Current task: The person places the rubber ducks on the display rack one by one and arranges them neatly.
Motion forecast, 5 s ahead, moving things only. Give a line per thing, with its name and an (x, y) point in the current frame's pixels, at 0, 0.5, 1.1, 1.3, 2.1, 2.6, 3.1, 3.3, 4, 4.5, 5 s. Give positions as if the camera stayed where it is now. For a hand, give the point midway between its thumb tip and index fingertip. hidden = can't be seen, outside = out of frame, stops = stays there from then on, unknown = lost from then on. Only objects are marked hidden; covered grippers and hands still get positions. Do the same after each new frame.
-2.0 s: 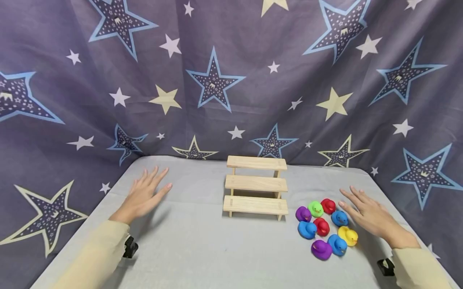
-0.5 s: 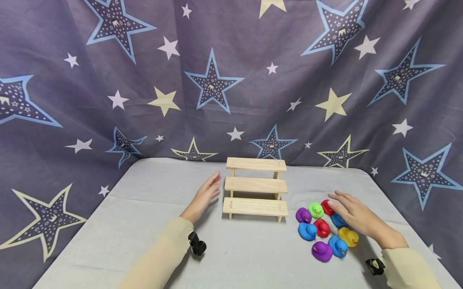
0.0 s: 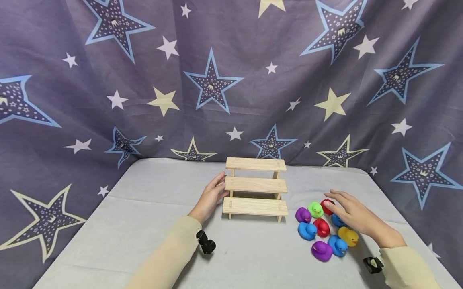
purple rubber duck: (303, 215) (303, 215) (303, 215) (303, 215) (303, 214) (303, 214) (304, 210) (304, 205) (290, 189) (270, 179) (251, 165)
right hand: (319, 200) (310, 204) (298, 208) (296, 209) (294, 214) (293, 215) (294, 211) (294, 205) (281, 190) (260, 179) (242, 165)

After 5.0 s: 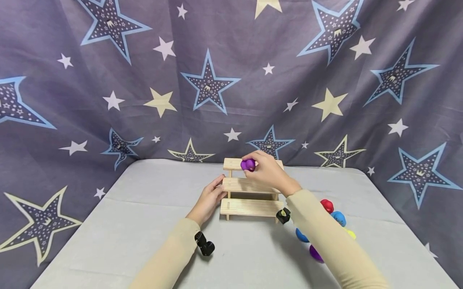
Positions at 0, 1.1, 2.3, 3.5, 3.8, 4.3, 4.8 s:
purple rubber duck: (248, 165) (234, 160) stops
right hand: (239, 166) (228, 158) (234, 159) (275, 171) (284, 176) (293, 190) (301, 205)

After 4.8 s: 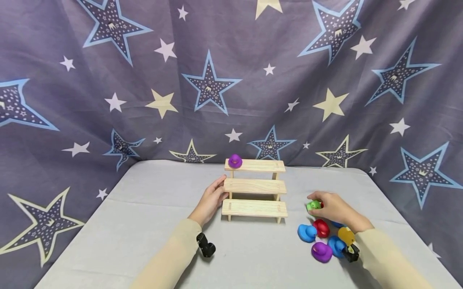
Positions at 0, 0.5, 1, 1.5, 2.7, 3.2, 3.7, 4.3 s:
green rubber duck: (313, 207) (314, 209) (314, 208) (313, 202) (294, 179) (273, 170) (260, 164) (256, 163)
right hand: (302, 206) (305, 210) (305, 209) (305, 203) (286, 181) (266, 170) (253, 164) (249, 162)

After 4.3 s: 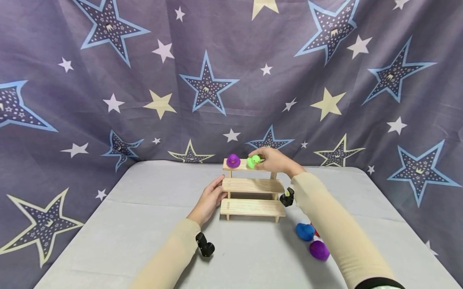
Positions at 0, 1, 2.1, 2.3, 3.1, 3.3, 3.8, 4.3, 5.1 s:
right hand: (247, 162) (246, 160) (273, 168) (280, 171) (303, 186) (306, 190) (313, 201) (316, 207) (316, 206)

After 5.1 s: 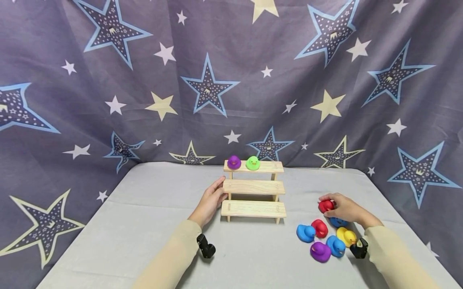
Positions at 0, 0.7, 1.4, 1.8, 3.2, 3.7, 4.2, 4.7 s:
red rubber duck: (326, 206) (322, 192) (309, 177) (294, 170) (272, 164) stops
right hand: (316, 207) (312, 193) (299, 178) (286, 171) (265, 164) (264, 163) (269, 163) (279, 166)

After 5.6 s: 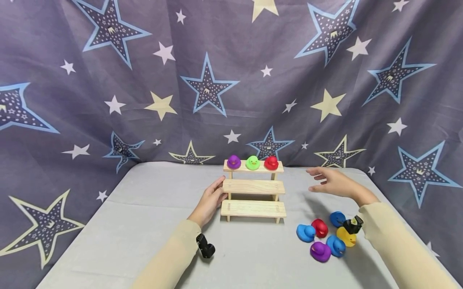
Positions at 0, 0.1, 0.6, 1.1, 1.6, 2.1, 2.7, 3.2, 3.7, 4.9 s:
blue rubber duck: (337, 219) (337, 219) (337, 219) (336, 217) (337, 218) (337, 218) (338, 211) (332, 205) (315, 196) (246, 187)
right hand: (302, 180) (304, 182) (316, 196) (323, 214) (325, 218) (325, 218) (326, 211) (320, 205) (302, 195) (238, 186)

